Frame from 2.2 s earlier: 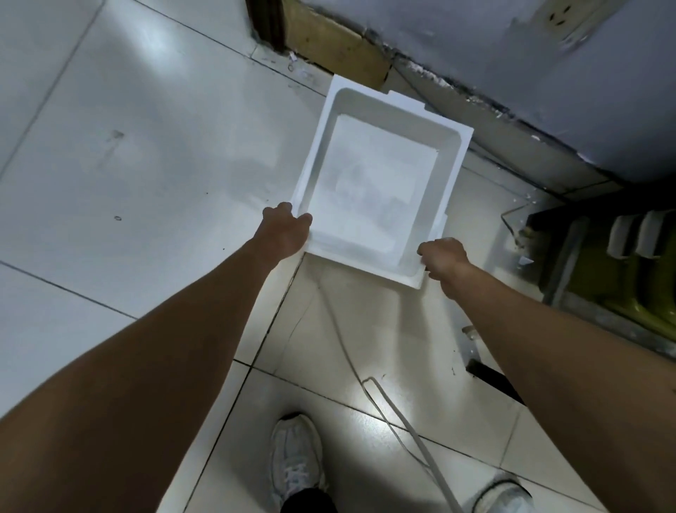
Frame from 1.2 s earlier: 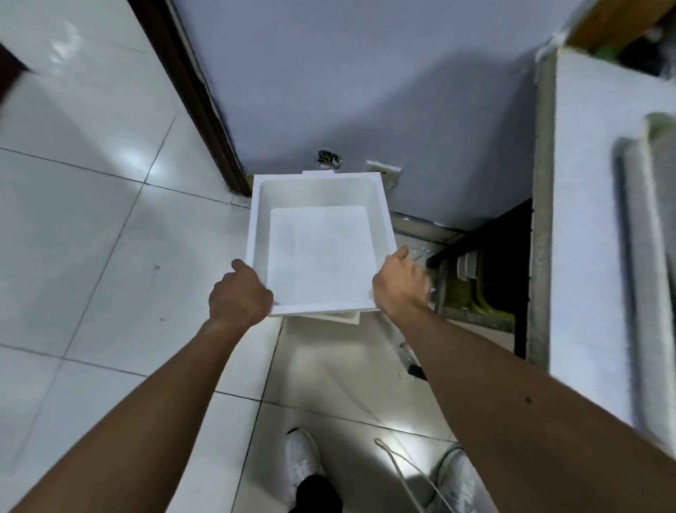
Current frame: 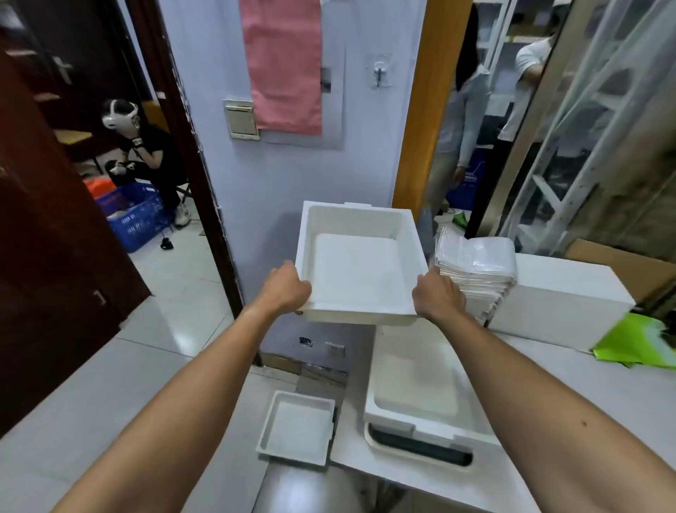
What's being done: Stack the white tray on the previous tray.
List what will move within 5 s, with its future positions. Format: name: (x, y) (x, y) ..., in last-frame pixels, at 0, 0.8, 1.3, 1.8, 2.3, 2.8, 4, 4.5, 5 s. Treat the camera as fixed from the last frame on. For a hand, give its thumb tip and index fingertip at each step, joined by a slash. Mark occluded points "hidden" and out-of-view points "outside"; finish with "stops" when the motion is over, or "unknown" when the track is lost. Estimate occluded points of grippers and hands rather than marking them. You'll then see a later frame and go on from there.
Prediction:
white plastic tray: (359, 263) (462, 276) (465, 286) (464, 286) (445, 312) (429, 286) (455, 312) (437, 323) (437, 363)
left hand: (300, 283)/(296, 276) (396, 292)/(375, 295) (403, 283)/(395, 291) (387, 280)/(379, 280) (376, 278)/(367, 265) (359, 287)/(357, 284) (373, 315)/(379, 322) (370, 330)/(369, 330) (375, 379)/(370, 359)
right hand: (427, 282)/(435, 276) (538, 303)/(545, 301) (564, 302)/(567, 293) (565, 267)/(567, 263) (529, 268)/(524, 267) (517, 283)/(541, 278) (528, 270)/(555, 235) (505, 363)/(511, 360) (506, 380)/(507, 363)

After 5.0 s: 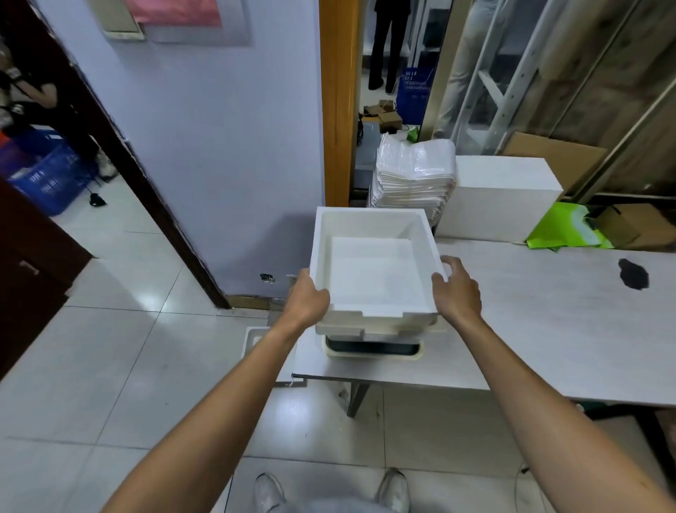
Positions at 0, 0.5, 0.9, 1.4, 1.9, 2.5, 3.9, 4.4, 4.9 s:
white plastic tray: (375, 269) (378, 274) (375, 281) (372, 286) (372, 286) (372, 286) (402, 268) stops
left hand: (317, 293)/(313, 276) (325, 297)/(322, 262) (328, 300)/(322, 265) (327, 308)/(319, 270) (328, 309)/(322, 270) (330, 311)/(321, 274) (195, 334)/(205, 338) (180, 344)/(188, 350) (202, 354)/(207, 356)
right hand: (439, 273)/(441, 259) (438, 276)/(441, 260) (438, 283)/(438, 265) (435, 290)/(437, 269) (435, 297)/(436, 269) (436, 298)/(437, 268) (284, 283)/(288, 270) (259, 314)/(266, 306) (275, 344)/(284, 340)

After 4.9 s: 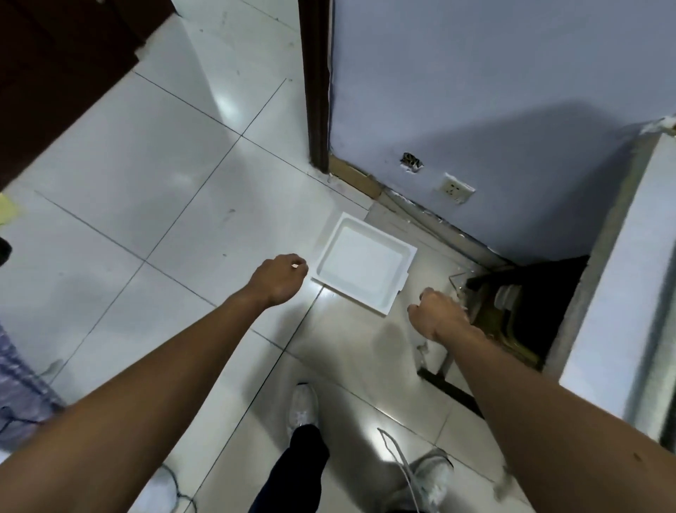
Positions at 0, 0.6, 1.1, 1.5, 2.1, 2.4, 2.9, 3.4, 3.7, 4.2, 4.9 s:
white plastic tray: (364, 263) (364, 263) (358, 264) (354, 271) (364, 258) (383, 246) (597, 160) hidden hidden hidden hidden
left hand: (303, 264)/(307, 265) (311, 272)/(308, 266) (322, 275)/(315, 269) (317, 271)/(309, 268) (309, 274)/(300, 270) (297, 271)/(303, 255) (325, 242)/(354, 201) unknown
right hand: (417, 304)/(426, 298) (368, 313)/(387, 308) (386, 307)/(396, 300) (383, 305)/(384, 308) (410, 293)/(409, 296) (447, 294)/(443, 296) outside/(672, 263) unknown

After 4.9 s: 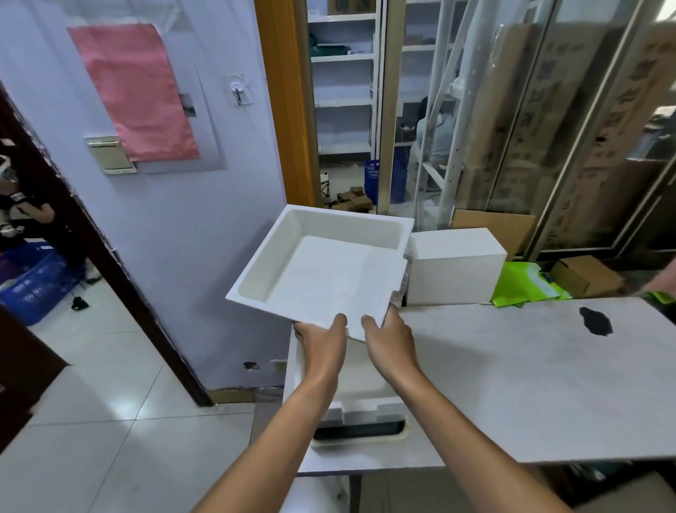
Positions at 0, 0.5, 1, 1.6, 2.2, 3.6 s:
white plastic tray: (325, 271) (321, 283) (335, 307) (357, 342) (353, 338) (353, 350)
left hand: (343, 321)/(316, 313) (271, 319)/(279, 303) (279, 315)/(287, 314) (302, 327)/(303, 338) (305, 343)/(306, 349) (296, 363)/(296, 366)
right hand: (367, 316)/(366, 304) (377, 301)/(374, 324) (413, 310)/(403, 303) (427, 332)/(424, 328) (413, 332)/(417, 326) (425, 323)/(415, 338)

